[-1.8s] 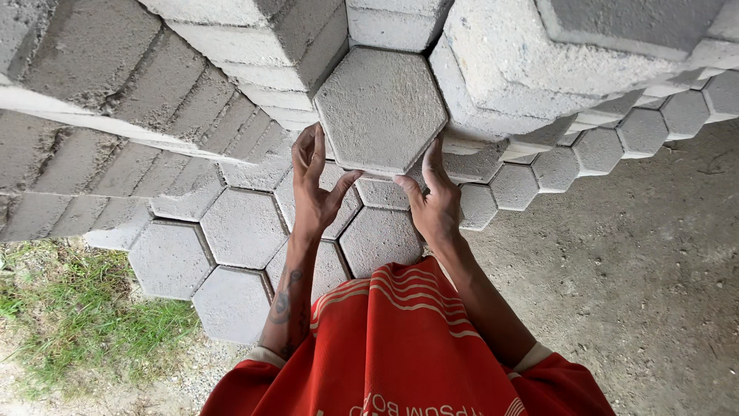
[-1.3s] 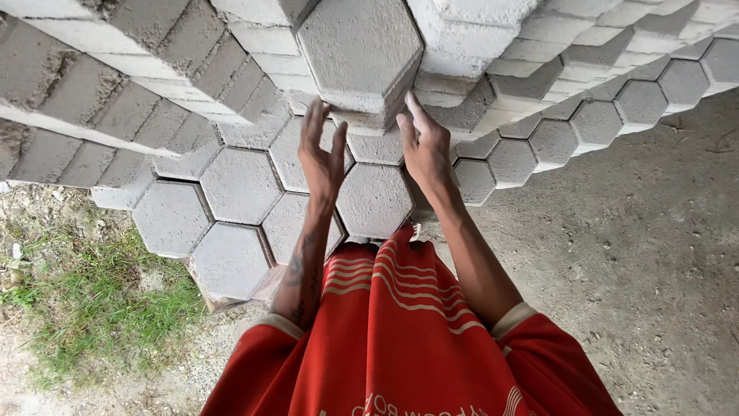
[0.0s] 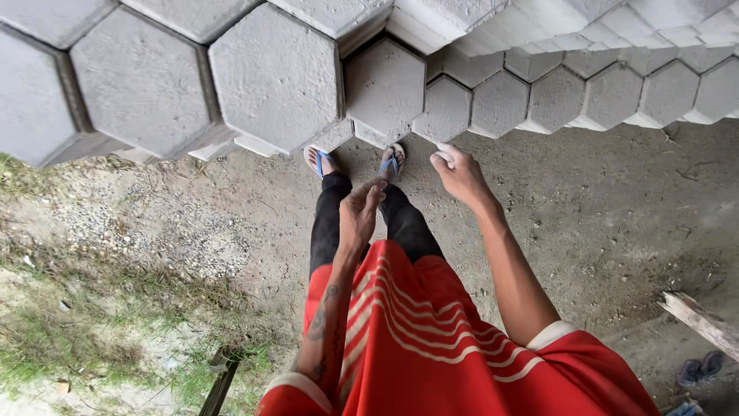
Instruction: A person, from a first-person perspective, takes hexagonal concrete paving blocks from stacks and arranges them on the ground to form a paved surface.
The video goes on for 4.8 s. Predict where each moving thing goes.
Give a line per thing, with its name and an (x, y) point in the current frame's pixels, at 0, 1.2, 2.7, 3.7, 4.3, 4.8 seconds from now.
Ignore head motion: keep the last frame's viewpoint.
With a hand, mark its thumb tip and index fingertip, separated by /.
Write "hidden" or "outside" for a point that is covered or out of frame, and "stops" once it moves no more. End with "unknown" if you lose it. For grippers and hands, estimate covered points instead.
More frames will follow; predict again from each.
grey hexagonal paving block: (385, 87) (397, 103) outside outside hidden outside
left hand: (378, 186)/(384, 181) (372, 127)/(354, 118) unknown
right hand: (435, 156)/(438, 146) (426, 90)/(438, 72) unknown

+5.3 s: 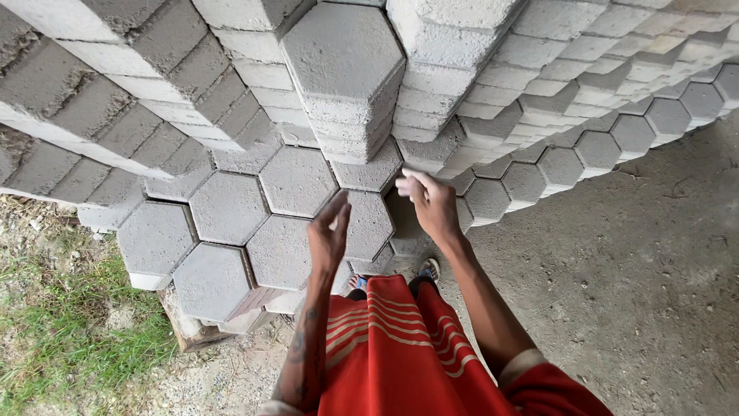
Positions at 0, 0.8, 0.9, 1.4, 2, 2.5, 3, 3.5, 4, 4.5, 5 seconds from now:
grey hexagonal paving block: (403, 215) (403, 215) (403, 215) (403, 215) (411, 222) (439, 242) (435, 200) (371, 72) (356, 36) (341, 12) (344, 38)
left hand: (350, 206)/(347, 190) (434, 249)/(436, 251) (430, 257)/(436, 259) (411, 237)/(405, 240) (405, 246)/(395, 247) (425, 255)/(411, 255) (404, 219)/(379, 207) (323, 81)/(288, 64) (362, 104)/(296, 60) (338, 82)/(279, 36) (334, 84)/(280, 46)
right hand: (411, 180)/(401, 169) (469, 231)/(467, 231) (461, 224)/(461, 223) (421, 204)/(428, 202) (417, 208)/(416, 198) (455, 234)/(457, 225) (481, 204)/(475, 173) (427, 69)/(442, 44) (373, 108)/(415, 61) (355, 80)/(388, 38) (392, 86)/(395, 54)

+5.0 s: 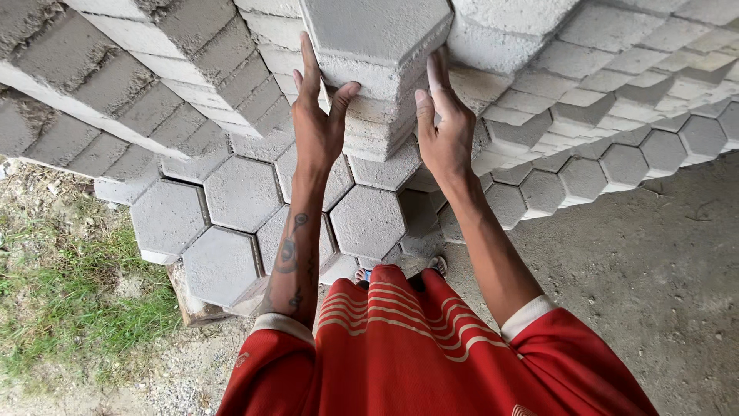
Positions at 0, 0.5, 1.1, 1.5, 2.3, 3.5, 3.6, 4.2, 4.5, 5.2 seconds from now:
grey hexagonal paving block: (375, 32) (373, 11) (373, 17) (371, 30) hidden hidden hidden hidden hidden hidden
grey hexagonal paving block: (419, 213) (419, 213) (419, 213) (419, 213) (419, 213) (416, 234) (419, 236) (440, 252) (467, 262) (405, 48)
left hand: (360, 83)/(304, 37) (375, 83)/(306, 47) (377, 96)/(313, 60) (411, 200)/(409, 186) (451, 275)/(448, 271) (407, 245)/(411, 250) (416, 250)/(413, 263) (430, 267)/(415, 261) (448, 292)/(430, 277) (334, 51)/(312, 22)
right hand: (422, 91)/(430, 56) (418, 86)/(425, 48) (438, 98)/(441, 60) (467, 181)/(456, 172) (468, 231)/(471, 229) (427, 232)/(436, 226) (430, 230)/(435, 222) (459, 246)/(461, 237) (505, 261)/(496, 240) (502, 65)/(513, 23)

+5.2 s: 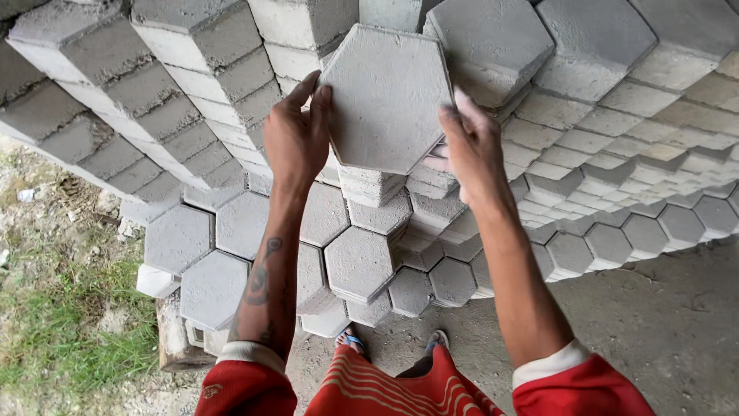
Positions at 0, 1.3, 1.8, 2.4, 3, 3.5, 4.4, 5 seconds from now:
grey hexagonal paving block: (385, 101) (369, 42) (366, 41) (366, 41) (366, 41) (366, 41) hidden hidden
left hand: (327, 88)/(316, 72) (310, 45)/(330, 33) (395, 77)/(410, 55) (493, 32)/(506, 22) (616, 57)/(638, 51) (638, 38)/(633, 42) (401, 288)/(402, 273) (281, 307)/(292, 294)
right hand: (444, 108)/(457, 86) (399, 45)/(375, 35) (551, 62)/(531, 54) (566, 18)/(544, 7) (717, 41)/(697, 28) (690, 23)/(660, 17) (551, 155)/(569, 138) (358, 265)/(378, 252)

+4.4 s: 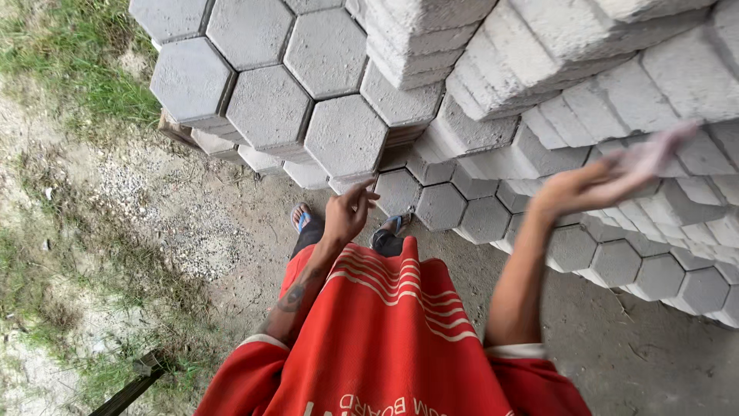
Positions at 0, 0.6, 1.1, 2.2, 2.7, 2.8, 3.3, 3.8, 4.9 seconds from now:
grey hexagonal paving block: (345, 136) (345, 136) (335, 131) (332, 162) (276, 67) (273, 40) outside (324, 3) (324, 2)
grey hexagonal paving block: hidden hidden hidden (334, 114) (334, 114) (334, 114) (334, 114) (334, 114) (332, 133)
left hand: (363, 194)/(374, 181) (236, 144)/(253, 137) (262, 121)/(278, 124) (331, 144)/(341, 131) (254, 28)/(273, 27) (252, 6)/(266, 1) outside outside (273, 84)/(292, 91)
right hand: (628, 152)/(673, 144) (343, 146)/(372, 145) (358, 141)/(381, 147) (339, 181)/(347, 195) (284, 90)/(316, 111) (278, 50)/(310, 74) outside/(335, 24) (329, 42)/(342, 53) (357, 140)/(364, 146)

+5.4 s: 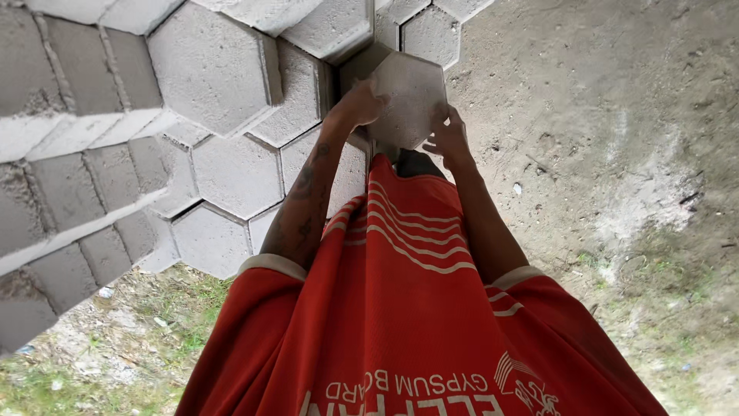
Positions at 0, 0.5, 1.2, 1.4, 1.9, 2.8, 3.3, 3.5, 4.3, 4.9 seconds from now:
grey hexagonal paving block: (406, 101) (410, 103) (337, 103) (231, 130) (170, 103) (161, 68) (179, 86) stops
grey hexagonal paving block: (360, 69) (360, 69) (360, 69) (360, 69) (360, 69) (360, 69) (360, 69) (360, 69) (399, 109) (472, 71)
left hand: (386, 96)/(371, 82) (382, 89)/(370, 77) (283, 108)/(275, 93) (171, 150)/(177, 143) (117, 149)/(119, 149) (132, 132)/(122, 120) (258, 148)/(250, 119) (336, 122)/(333, 93) (372, 101)/(361, 92) (448, 49)/(441, 31)
right hand: (433, 103)/(434, 107) (439, 107)/(444, 102) (378, 105)/(399, 75) (246, 122)/(276, 81) (193, 95)/(239, 62) (203, 61)/(231, 51) (377, 64)/(380, 54) (402, 60)/(413, 43) (436, 101)/(439, 92) (523, 97)/(521, 78)

